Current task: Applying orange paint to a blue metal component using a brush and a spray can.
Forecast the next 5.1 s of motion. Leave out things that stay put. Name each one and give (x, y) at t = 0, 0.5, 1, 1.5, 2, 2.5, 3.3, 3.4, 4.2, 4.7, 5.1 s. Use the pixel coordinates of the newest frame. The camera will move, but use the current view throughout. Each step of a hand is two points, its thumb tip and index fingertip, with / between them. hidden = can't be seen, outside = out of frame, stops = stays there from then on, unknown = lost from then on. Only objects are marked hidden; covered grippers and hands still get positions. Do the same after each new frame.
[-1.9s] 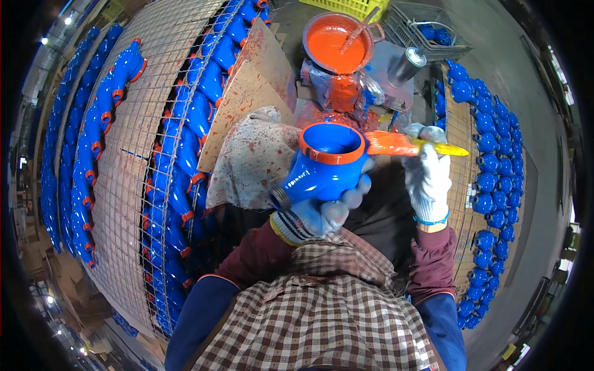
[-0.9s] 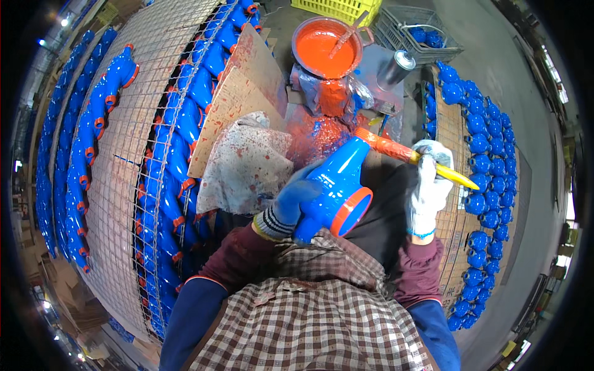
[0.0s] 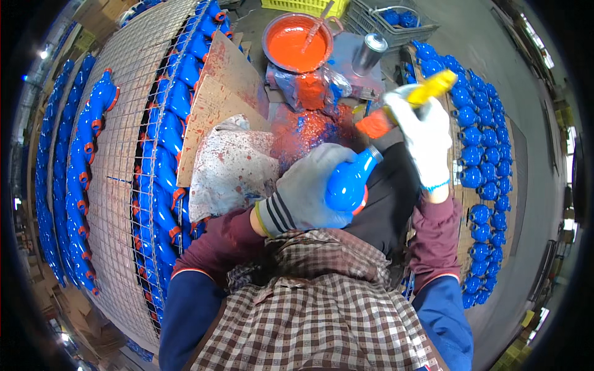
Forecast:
yellow-handled paintbrush: (405, 105) (399, 132) (381, 147) (405, 130) (397, 141) (413, 127) (431, 131) (427, 134) (463, 172) (466, 179) (492, 203)
blue metal valve body: (348, 184) (340, 180) (323, 200) (329, 186) (315, 162) (327, 176) (170, 60) (151, 64) (125, 70) stops
blue metal valve body: (471, 177) (471, 177) (471, 177) (471, 177) (471, 177) (471, 177) (471, 177) (471, 177) (471, 177) (472, 158) (451, 177)
left hand: (348, 203)/(356, 158) (340, 194)/(348, 156) (279, 210)/(341, 167) (315, 219)/(326, 157) (317, 187)/(305, 154) (318, 198)/(331, 200) (158, 49)/(170, 42) (150, 51)/(153, 49) (124, 81)/(118, 67) (186, 153)/(180, 126) (406, 225)/(416, 197)
right hand: (394, 107)/(397, 97) (381, 138)/(383, 128) (393, 143)/(380, 134) (416, 120)/(414, 114) (413, 132)/(407, 129) (390, 128)/(401, 129) (440, 133)/(439, 123) (440, 138)/(437, 128) (455, 168)/(463, 163) (457, 185)/(461, 179) (478, 198)/(484, 202)

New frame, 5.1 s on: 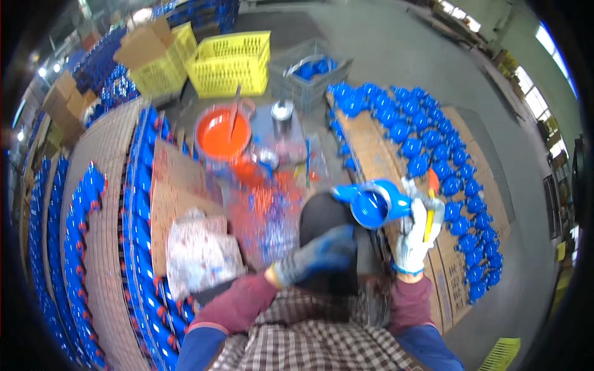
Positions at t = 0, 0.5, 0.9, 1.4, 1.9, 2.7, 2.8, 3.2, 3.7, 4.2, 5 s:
yellow-handled paintbrush: (431, 204) (295, 206) (265, 146) (248, 144) (272, 175) (268, 242) (267, 242) (281, 209) (275, 172) (271, 177) (295, 175)
blue metal valve body: (376, 203) (222, 198) (182, 196) (172, 201) (201, 225) (213, 229) (213, 232) (214, 242) (228, 241) (238, 236) (243, 241)
left hand: (343, 262)/(350, 234) (225, 213)/(228, 174) (182, 208)/(191, 181) (154, 210)/(182, 183) (229, 242)/(203, 212) (227, 240)/(222, 208) (210, 236)/(224, 207) (192, 228)/(244, 218) (238, 249)/(233, 214) (256, 254)/(238, 216) (205, 238)/(254, 216)
right hand: (414, 208)/(423, 207) (292, 220)/(295, 207) (264, 143)/(264, 141) (241, 146)/(250, 143) (273, 167)/(273, 162) (260, 250)/(265, 241) (259, 254)/(267, 241) (278, 211)/(285, 199) (264, 176)/(268, 167) (257, 189)/(259, 181) (304, 175)/(295, 175)

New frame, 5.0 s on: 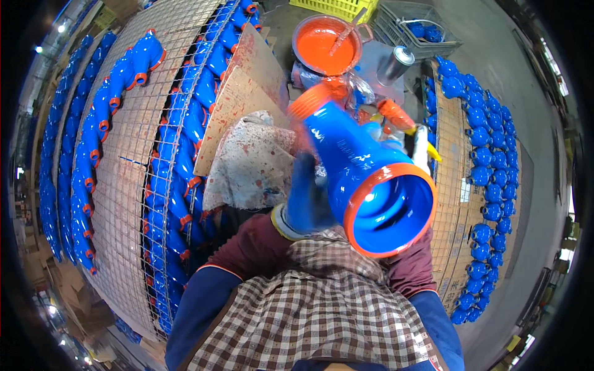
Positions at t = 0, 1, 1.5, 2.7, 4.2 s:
yellow-handled paintbrush: (410, 128) (427, 149) (403, 158) (417, 62) (419, 58)
blue metal valve body: (367, 181) (359, 184) (344, 206) (298, 69) (291, 65)
left hand: (307, 156)/(368, 152) (351, 200)/(368, 164) (310, 200)/(367, 173) (256, 51)/(288, 41) (272, 51)/(285, 45)
right hand: (421, 133)/(408, 127) (402, 148)/(415, 148) (415, 154)/(403, 147) (390, 58)/(417, 55) (394, 58)/(412, 50)

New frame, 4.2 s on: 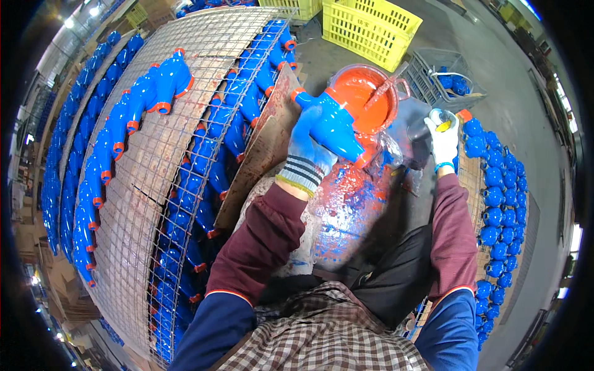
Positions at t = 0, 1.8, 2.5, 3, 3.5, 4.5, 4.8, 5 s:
yellow-handled paintbrush: (451, 122) (472, 234) (466, 138) (501, 178) (447, 247) (384, 128) (397, 147) (427, 181)
blue metal valve body: (329, 125) (211, 43) (206, 54) stops
blue metal valve body: (475, 147) (475, 147) (475, 147) (478, 179) (389, 212) (295, 162) (293, 169) (319, 199)
left hand: (313, 108)/(326, 100) (230, 55)/(210, 33) (206, 166)/(203, 127) (316, 229)/(317, 200) (389, 236)/(392, 195) (253, 156)/(303, 139) (255, 164)/(310, 149) (320, 217)/(318, 180)
right hand: (427, 120)/(446, 112) (494, 241)/(488, 233) (453, 145)/(461, 136) (487, 179)/(492, 177) (447, 245)/(452, 241) (381, 126)/(386, 132) (402, 143)/(395, 147) (439, 182)/(430, 174)

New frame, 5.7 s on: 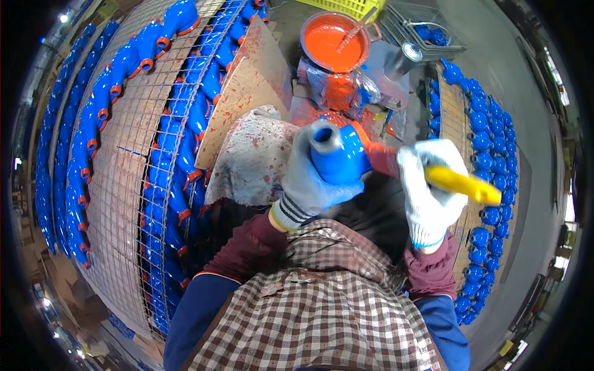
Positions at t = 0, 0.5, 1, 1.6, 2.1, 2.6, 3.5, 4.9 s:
yellow-handled paintbrush: (427, 173) (411, 187) (411, 136) (399, 101) (416, 141) (418, 123) (434, 145) (443, 158)
blue metal valve body: (338, 154) (328, 158) (316, 159) (346, 174) (343, 184) (364, 183) (367, 182) (346, 160)
left hand: (356, 184)/(332, 129) (281, 135)/(349, 139) (298, 137)/(355, 152) (346, 199)/(347, 146) (312, 166)/(347, 158) (314, 136)/(379, 140) (363, 193)/(374, 160) (351, 189)/(337, 140)
right hand: (399, 155)/(411, 157) (394, 197)/(413, 183) (424, 135)/(422, 124) (381, 117)/(381, 104) (426, 139)/(421, 131) (414, 135)/(410, 124) (413, 144)/(417, 137) (461, 152)/(452, 146)

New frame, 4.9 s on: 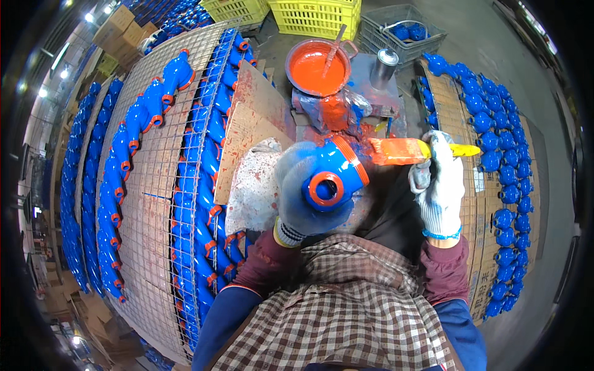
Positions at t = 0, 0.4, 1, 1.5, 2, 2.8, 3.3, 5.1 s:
yellow-handled paintbrush: (423, 150) (424, 157) (408, 186) (381, 206) (399, 187) (430, 186) (481, 166) (380, 57)
blue metal valve body: (334, 174) (337, 179) (330, 173) (310, 163) (306, 159) (147, 157) stops
blue metal valve body: (489, 161) (489, 161) (489, 161) (489, 161) (489, 161) (489, 161) (489, 161) (305, 152)
left hand: (346, 199)/(316, 159) (346, 200)/(335, 185) (344, 189)/(327, 161) (317, 175)/(295, 138) (275, 152)/(301, 143) (153, 146)/(147, 137) (144, 157)/(136, 149) (236, 138)/(264, 114)
right hand: (438, 139)/(430, 136) (420, 144)/(421, 141) (392, 200)/(398, 180) (379, 216)/(376, 208) (394, 193)/(399, 184) (423, 198)/(426, 185) (477, 172)/(477, 167) (371, 61)/(374, 53)

